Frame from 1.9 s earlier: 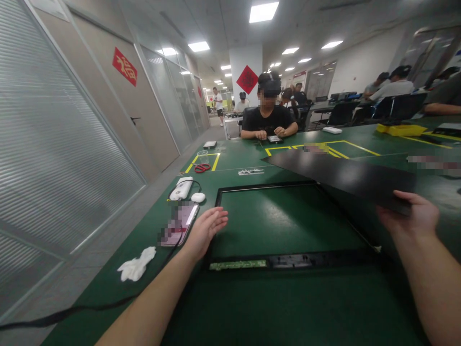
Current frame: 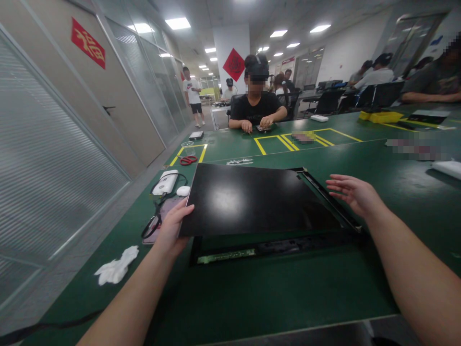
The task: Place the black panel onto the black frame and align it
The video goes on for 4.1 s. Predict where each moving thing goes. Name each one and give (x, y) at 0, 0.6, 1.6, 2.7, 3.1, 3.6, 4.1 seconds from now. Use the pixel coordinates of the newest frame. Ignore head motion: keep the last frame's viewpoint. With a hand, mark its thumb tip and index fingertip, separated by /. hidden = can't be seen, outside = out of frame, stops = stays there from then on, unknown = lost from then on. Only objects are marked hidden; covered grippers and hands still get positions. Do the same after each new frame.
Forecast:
black flat panel: (254, 199) (259, 187) (269, 196) (268, 200) (269, 199) (270, 200) (271, 202)
left hand: (199, 207)/(202, 193) (199, 207)/(198, 188) (213, 220)/(210, 200) (213, 223)/(211, 205) stops
right hand: (334, 184)/(331, 178) (324, 191)/(323, 178) (321, 194)/(323, 181) (319, 196)/(320, 183) stops

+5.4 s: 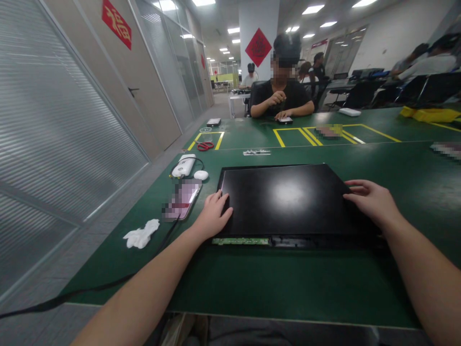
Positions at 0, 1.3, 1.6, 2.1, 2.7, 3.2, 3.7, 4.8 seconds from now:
left hand: (230, 209)/(229, 197) (230, 209)/(230, 197) (230, 209)/(229, 197) (220, 204)/(220, 189) (218, 204)/(222, 193) (218, 196)/(212, 178) (214, 194)/(210, 183) (218, 197)/(225, 189)
right hand: (343, 195)/(344, 186) (340, 193)/(338, 189) (347, 192)/(343, 189) (356, 194)/(352, 191) (355, 196)/(349, 193) (354, 195)/(350, 194) (347, 197)/(345, 195) (345, 198)/(343, 196)

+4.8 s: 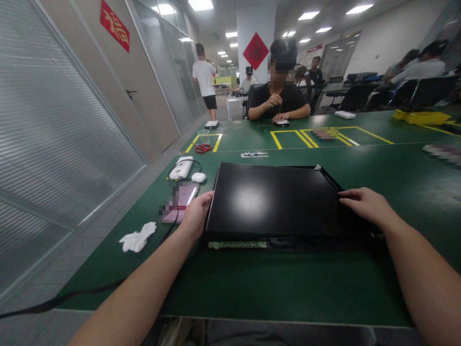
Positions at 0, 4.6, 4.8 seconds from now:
black flat panel: (275, 200) (377, 168) (350, 167)
left hand: (215, 199)/(222, 191) (232, 206)/(232, 198) (223, 194)/(223, 191)
right hand: (341, 199)/(339, 197) (408, 183)/(419, 185) (401, 183)/(411, 178)

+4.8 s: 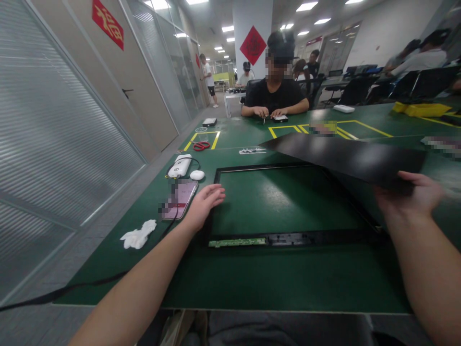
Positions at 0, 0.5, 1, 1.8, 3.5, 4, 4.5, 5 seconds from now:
black flat panel: (347, 161) (296, 178) (269, 185) (267, 190) (276, 193) stops
left hand: (221, 190)/(221, 187) (211, 183)/(220, 180) (204, 184)/(206, 177) (210, 188)/(208, 184) (223, 194)/(215, 190) stops
right hand: (397, 175)/(407, 169) (377, 172)/(356, 159) (352, 183)/(336, 173) (349, 183)/(344, 179) (348, 187)/(345, 186) stops

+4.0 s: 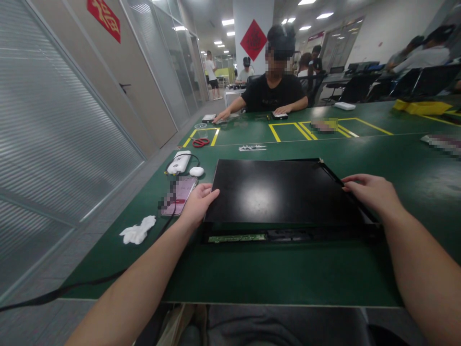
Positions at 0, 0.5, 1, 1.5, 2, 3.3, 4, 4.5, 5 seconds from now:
left hand: (222, 191)/(215, 187) (222, 191)/(215, 187) (221, 191)/(216, 187) (221, 191)/(215, 187) (219, 192)/(214, 187) (220, 201)/(216, 199) (223, 203)/(222, 196) (222, 203)/(222, 195) (222, 203)/(219, 192)

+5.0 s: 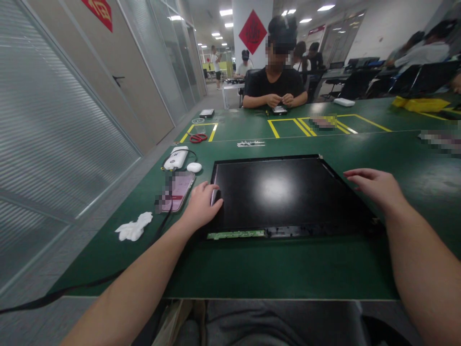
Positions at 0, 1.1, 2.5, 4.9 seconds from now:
left hand: (220, 200)/(217, 189) (218, 197)/(217, 188) (215, 190)/(213, 176) (214, 179)/(224, 178)
right hand: (348, 179)/(344, 177) (337, 187)/(336, 185) (338, 187)/(339, 185) (347, 189)/(339, 185)

